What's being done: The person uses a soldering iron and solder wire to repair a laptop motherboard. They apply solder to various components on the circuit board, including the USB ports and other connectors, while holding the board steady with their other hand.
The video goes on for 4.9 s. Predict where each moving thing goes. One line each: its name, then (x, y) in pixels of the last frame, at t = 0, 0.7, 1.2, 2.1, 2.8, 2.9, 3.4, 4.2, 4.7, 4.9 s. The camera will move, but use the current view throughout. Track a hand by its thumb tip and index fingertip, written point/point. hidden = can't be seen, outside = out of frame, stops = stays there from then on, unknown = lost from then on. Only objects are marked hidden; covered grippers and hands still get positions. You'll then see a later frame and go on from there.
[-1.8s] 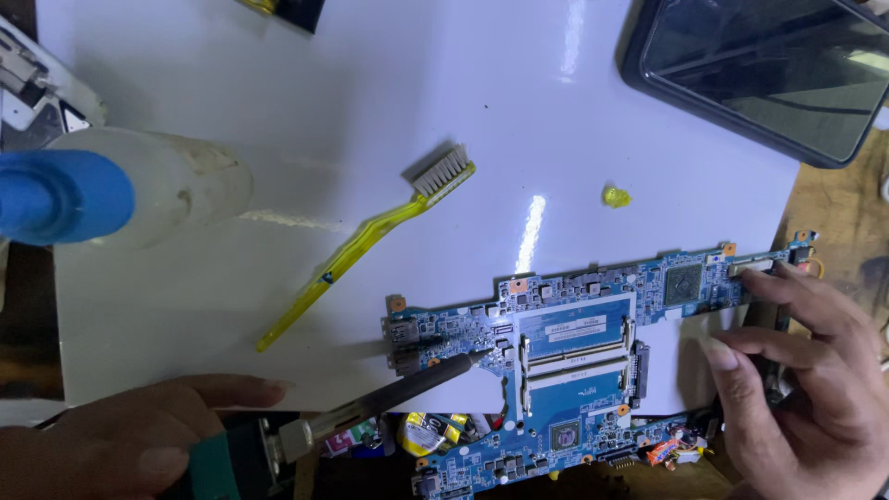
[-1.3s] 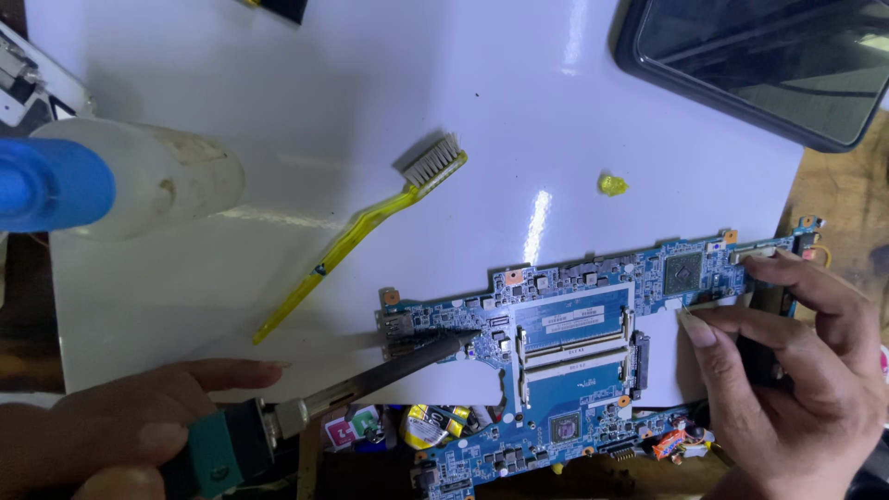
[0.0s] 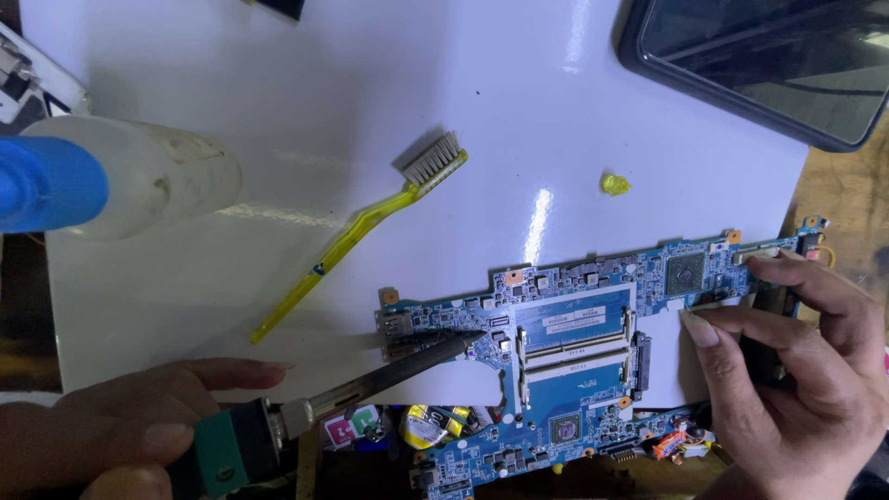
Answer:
green-handled soldering iron: (250, 436) (250, 439) (252, 433) (250, 442) (245, 443) (245, 445) (247, 438) (249, 440) (234, 445) (241, 443)
left hand: (210, 420)/(199, 468) (180, 432)/(207, 452) (203, 418)/(201, 466) (199, 419)/(194, 466) stops

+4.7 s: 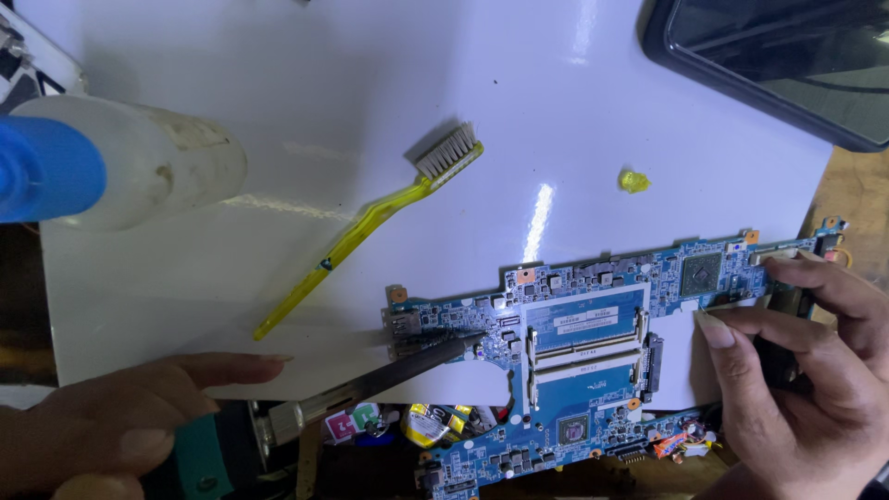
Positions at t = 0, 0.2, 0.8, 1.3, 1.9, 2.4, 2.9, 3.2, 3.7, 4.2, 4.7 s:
left hand: (192, 413)/(201, 456) (196, 415)/(201, 463) (199, 416)/(202, 459) (209, 416)/(204, 463) (202, 420)/(191, 468) (203, 424)/(186, 473) (203, 425)/(180, 474) (207, 423)/(179, 472) (197, 417)/(190, 473) (200, 418)/(195, 475) (193, 420)/(180, 476)

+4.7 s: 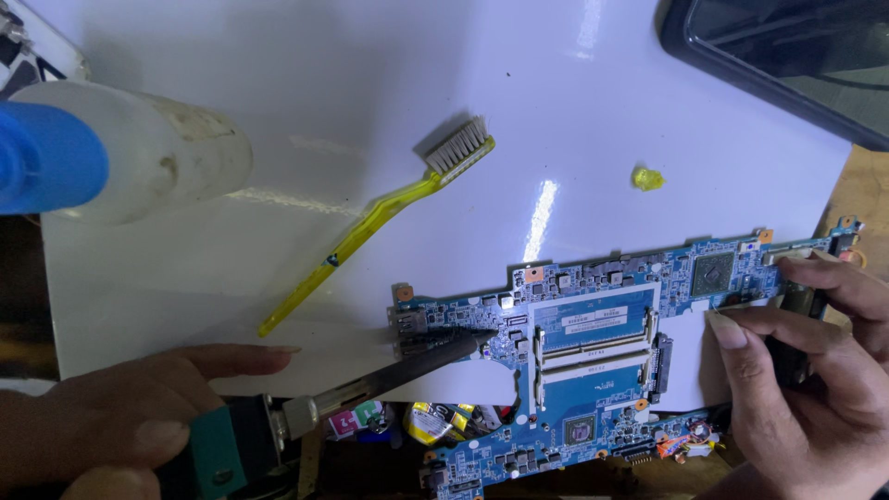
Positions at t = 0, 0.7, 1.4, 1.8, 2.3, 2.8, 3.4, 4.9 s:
left hand: (195, 412)/(181, 468) (192, 413)/(191, 461) (184, 417)/(201, 456) (186, 411)/(208, 445) (190, 415)/(197, 456) (180, 413)/(203, 456) (166, 424)/(208, 429) (193, 417)/(210, 456)

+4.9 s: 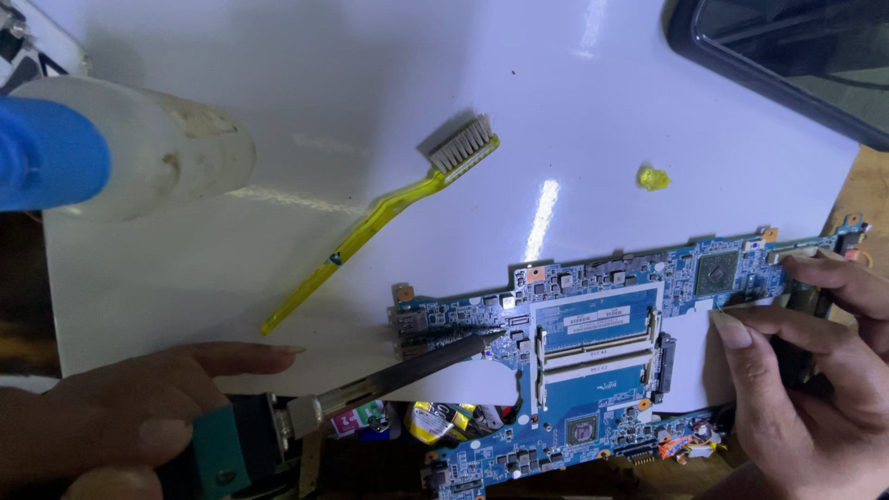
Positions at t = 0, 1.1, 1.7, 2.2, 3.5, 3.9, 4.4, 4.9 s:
green-handled soldering iron: (254, 433) (243, 435) (239, 437) (249, 431) (259, 433) (244, 432) (240, 418) (221, 471)
blue laptop motherboard: (599, 354) (599, 356) (600, 356) (601, 354) (601, 356) (600, 355) (606, 344) (620, 340)
left hand: (192, 422)/(209, 461) (203, 418)/(182, 468) (195, 412)/(196, 453) (213, 417)/(181, 457) (185, 418)/(198, 437) (172, 434)/(198, 432) (41, 437)/(122, 387) outside/(142, 443)
right hand: (728, 329)/(743, 329) (729, 333)/(742, 332) (731, 333)/(743, 332) (730, 332)/(744, 330) (735, 332)/(750, 332) (731, 330)/(744, 333) (739, 327)/(759, 324) (751, 324)/(771, 326)

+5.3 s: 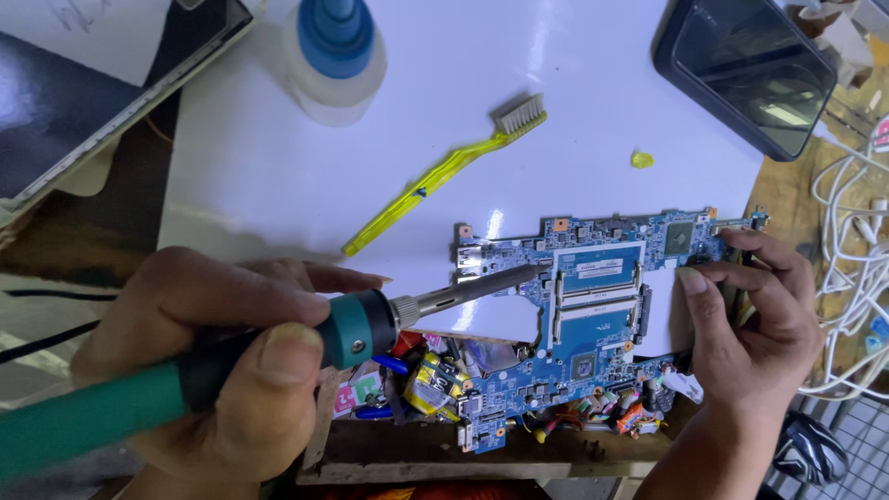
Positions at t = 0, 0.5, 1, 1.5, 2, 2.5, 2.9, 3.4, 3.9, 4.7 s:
green-handled soldering iron: (375, 321) (347, 331) (300, 358) (318, 346) (318, 350) (299, 361) (310, 359) (331, 344) (316, 356) (300, 349)
blue laptop motherboard: (599, 301) (584, 304) (572, 307) stops
left hand: (290, 326)/(292, 316) (290, 339)/(291, 320) (243, 332)/(263, 361) (245, 361)/(257, 317) (237, 358)/(265, 328) (239, 347)/(261, 338) (240, 361)/(255, 325) (276, 375)/(269, 305) (232, 352)/(253, 343) (234, 327)/(250, 356)

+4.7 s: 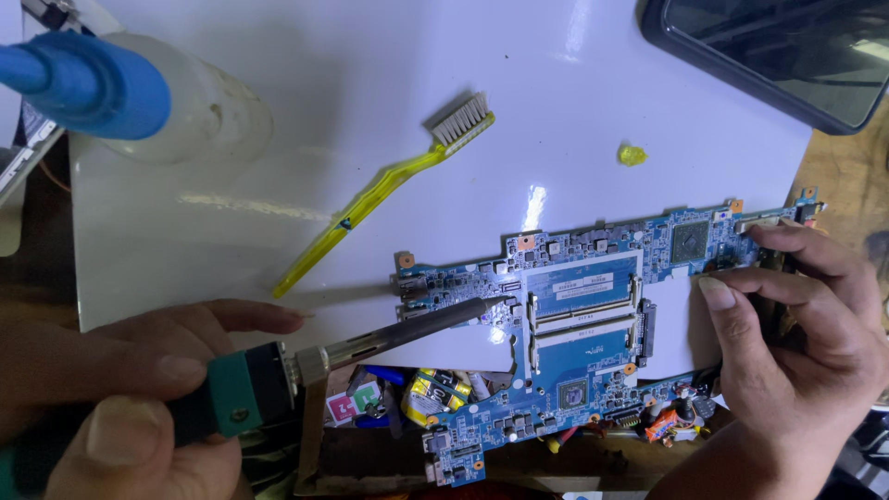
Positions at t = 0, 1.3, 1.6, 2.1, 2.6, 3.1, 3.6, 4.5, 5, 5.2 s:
green-handled soldering iron: (265, 382) (266, 365) (253, 369) (235, 372) (215, 348) (232, 348) (224, 360) (209, 447) (188, 346) (162, 327)
blue laptop motherboard: (583, 321) (587, 318) (585, 315) (581, 316) (573, 313) (600, 274) (593, 255) (616, 276) (621, 277) (623, 284)
left hand: (191, 364)/(210, 392) (190, 340)/(195, 398) (178, 344)/(200, 385) (163, 348)/(187, 378) (157, 338)/(161, 353) (98, 362)/(115, 376) (39, 403)/(94, 376) outside/(24, 483) outside/(39, 375) (15, 331)/(88, 343)
right hand: (712, 289)/(726, 287) (714, 285)/(731, 283) (715, 283)/(730, 278) (713, 278)/(731, 279) (731, 281)/(750, 279) (777, 285)/(795, 285) (858, 332)/outside outside/(623, 437) (516, 449)/(617, 336) (504, 440)/(641, 309)

